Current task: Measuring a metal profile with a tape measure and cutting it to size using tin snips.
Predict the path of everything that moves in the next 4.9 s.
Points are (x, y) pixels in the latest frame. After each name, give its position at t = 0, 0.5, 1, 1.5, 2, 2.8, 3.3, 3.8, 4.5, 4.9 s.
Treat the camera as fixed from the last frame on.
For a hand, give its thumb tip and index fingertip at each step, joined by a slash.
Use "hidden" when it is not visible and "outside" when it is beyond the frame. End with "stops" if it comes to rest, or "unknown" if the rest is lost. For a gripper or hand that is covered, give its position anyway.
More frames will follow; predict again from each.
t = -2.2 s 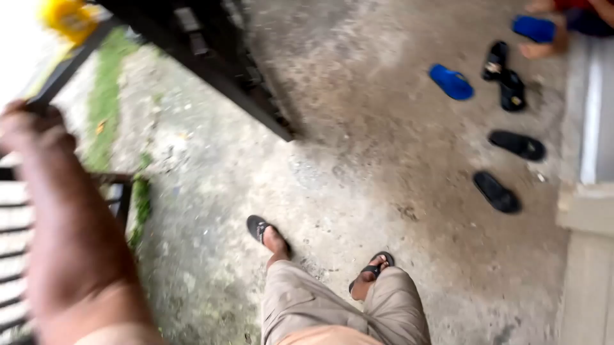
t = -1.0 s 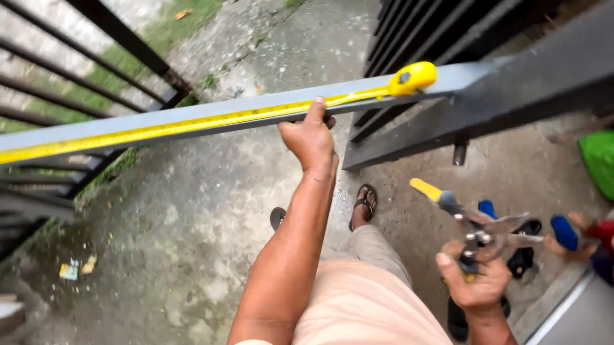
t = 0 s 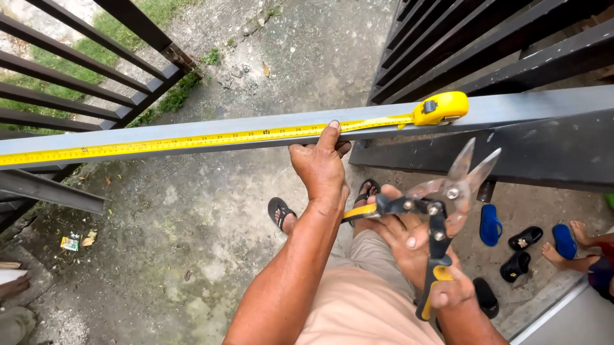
yellow tape measure: (441, 108) (444, 106) (450, 107) (447, 104) (432, 84) (383, 101) (301, 111) (362, 102) (344, 105) (328, 109)
yellow-handled tin snips: (436, 206) (402, 200) (364, 193) (363, 191) (361, 188) (381, 211) (353, 198) (349, 207) (349, 211) (351, 218)
right hand: (434, 295)/(407, 246) (378, 254)/(380, 222) (353, 218)/(355, 199) (350, 222)/(352, 203) (347, 216)/(351, 196) (372, 247)/(371, 224) (344, 226)/(340, 209) (336, 219)/(344, 213) (323, 48)/(350, 50) (316, 104)/(331, 98)

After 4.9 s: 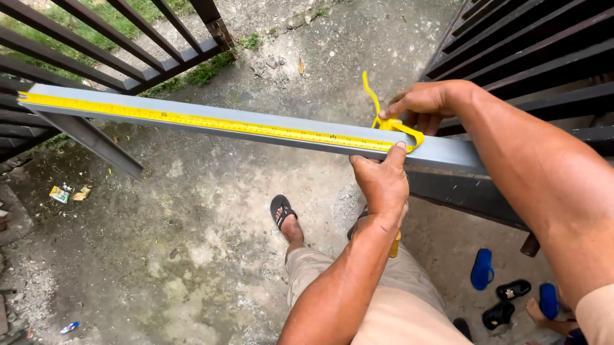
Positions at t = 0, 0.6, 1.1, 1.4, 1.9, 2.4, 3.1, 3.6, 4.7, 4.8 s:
grey metal profile: (360, 141) (358, 138) (361, 126) (366, 127) (363, 127) (369, 133) (365, 126) (366, 129) (364, 122) (363, 123)
yellow tape measure: (391, 126) (441, 51) (495, 145) (499, 147) (498, 151) (501, 155) (500, 153) (499, 148) stops
yellow-handled tin snips: (395, 241) (390, 234) (391, 221) (396, 223) (394, 227) (398, 232) (397, 221) (389, 208) stops
left hand: (404, 144)/(372, 142) (393, 139)/(370, 156) (395, 129)/(373, 138) (402, 133)/(378, 138) (406, 136)/(382, 136) (412, 139)/(376, 134) (411, 133)/(376, 129) (408, 137)/(375, 136) (408, 125)/(377, 127) (408, 127)/(378, 130)
right hand: (379, 118)/(389, 114) (430, 72)/(448, 19) (519, 173)/(524, 142) (498, 143)/(526, 147) (499, 142)/(497, 131) (487, 149)/(502, 138) (370, 241)/(400, 192) (362, 216)/(387, 164) (359, 245)/(384, 179) (357, 238)/(389, 178)

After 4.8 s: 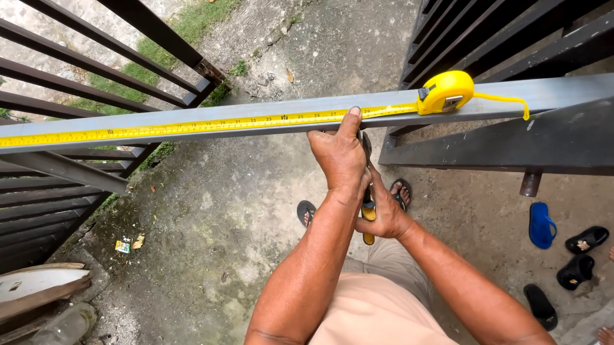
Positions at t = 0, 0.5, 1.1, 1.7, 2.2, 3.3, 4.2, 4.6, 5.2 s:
yellow-handled tin snips: (367, 188) (380, 176) (376, 169) stops
left hand: (355, 105)/(332, 116) (359, 105)/(332, 114) (361, 107)/(335, 118) (364, 103)/(338, 116) (364, 104)/(338, 118) (363, 105)/(337, 118) (362, 111)/(337, 124) stops
right hand: (347, 222)/(363, 157) (356, 205)/(385, 160) (358, 196)/(385, 151) (357, 190)/(382, 143) (360, 195)/(382, 150) (359, 189)/(383, 147) (361, 189)/(382, 152) stops

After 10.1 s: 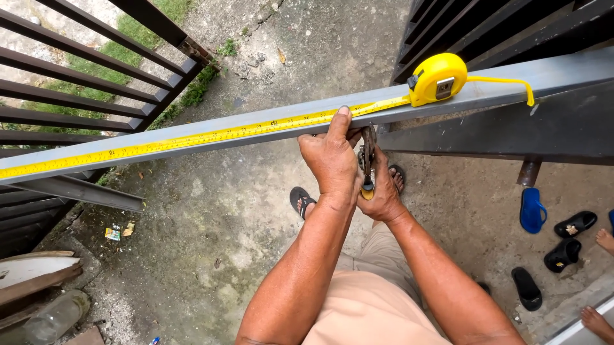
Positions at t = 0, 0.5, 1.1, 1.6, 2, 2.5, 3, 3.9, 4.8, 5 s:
grey metal profile: (309, 117) (309, 118) (307, 119) (309, 122) (308, 124) (307, 123) (305, 122) (302, 127) (304, 130) (303, 133)
yellow tape measure: (438, 80) (438, 79) (438, 76) (379, 72) (350, 88) (333, 97) (370, 79) (365, 84) (365, 88) (339, 103)
yellow-handled tin snips: (368, 162) (368, 163) (371, 164) (372, 167) (371, 167) (373, 168) (372, 172) (378, 173) (431, 178) (407, 192)
left hand: (347, 101)/(329, 119) (347, 101)/(329, 119) (347, 102)/(331, 120) (346, 107)/(330, 124) (347, 108)/(331, 125) (345, 107)/(331, 125) (342, 106)/(329, 124) (341, 109)/(335, 122) (344, 113)/(341, 125) (347, 106)/(345, 119)
right hand: (351, 188)/(371, 140) (350, 190)/(370, 141) (353, 189)/(371, 149) (353, 190)/(371, 151) (350, 191)/(370, 148) (349, 195)/(368, 146) (349, 198)/(366, 154) (351, 197)/(365, 167) (391, 229)/(411, 162) (377, 231)/(385, 187)

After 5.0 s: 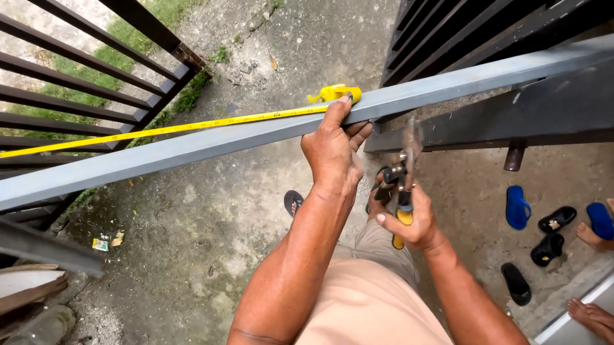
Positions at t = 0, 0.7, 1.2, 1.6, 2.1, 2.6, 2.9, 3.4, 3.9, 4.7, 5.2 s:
yellow tape measure: (339, 94) (366, 80) (374, 81) (342, 93) (369, 84) (349, 92) (362, 88) (355, 86) (339, 94) (343, 92) (353, 94)
yellow-handled tin snips: (404, 178) (386, 176) (385, 177) (386, 178) (385, 178) (386, 178) (387, 177) (383, 176) (385, 181) (382, 168) (386, 167)
left hand: (347, 95)/(344, 109) (355, 85)/(353, 98) (352, 93)/(351, 105) (353, 96)/(354, 108) (352, 99)/(352, 109) (350, 99)/(350, 110) (353, 101)/(352, 112) (352, 99)/(353, 109) (350, 98)/(352, 108) (352, 97)/(351, 107) (349, 102)/(350, 112)
right hand: (377, 217)/(382, 175) (369, 213)/(374, 177) (371, 214)/(380, 169) (368, 216)/(381, 172) (365, 213)/(378, 173) (365, 219)/(374, 193) (369, 217)/(377, 195) (363, 213)/(370, 194) (365, 219)/(373, 192) (365, 189)/(376, 174) (370, 194)/(382, 181)

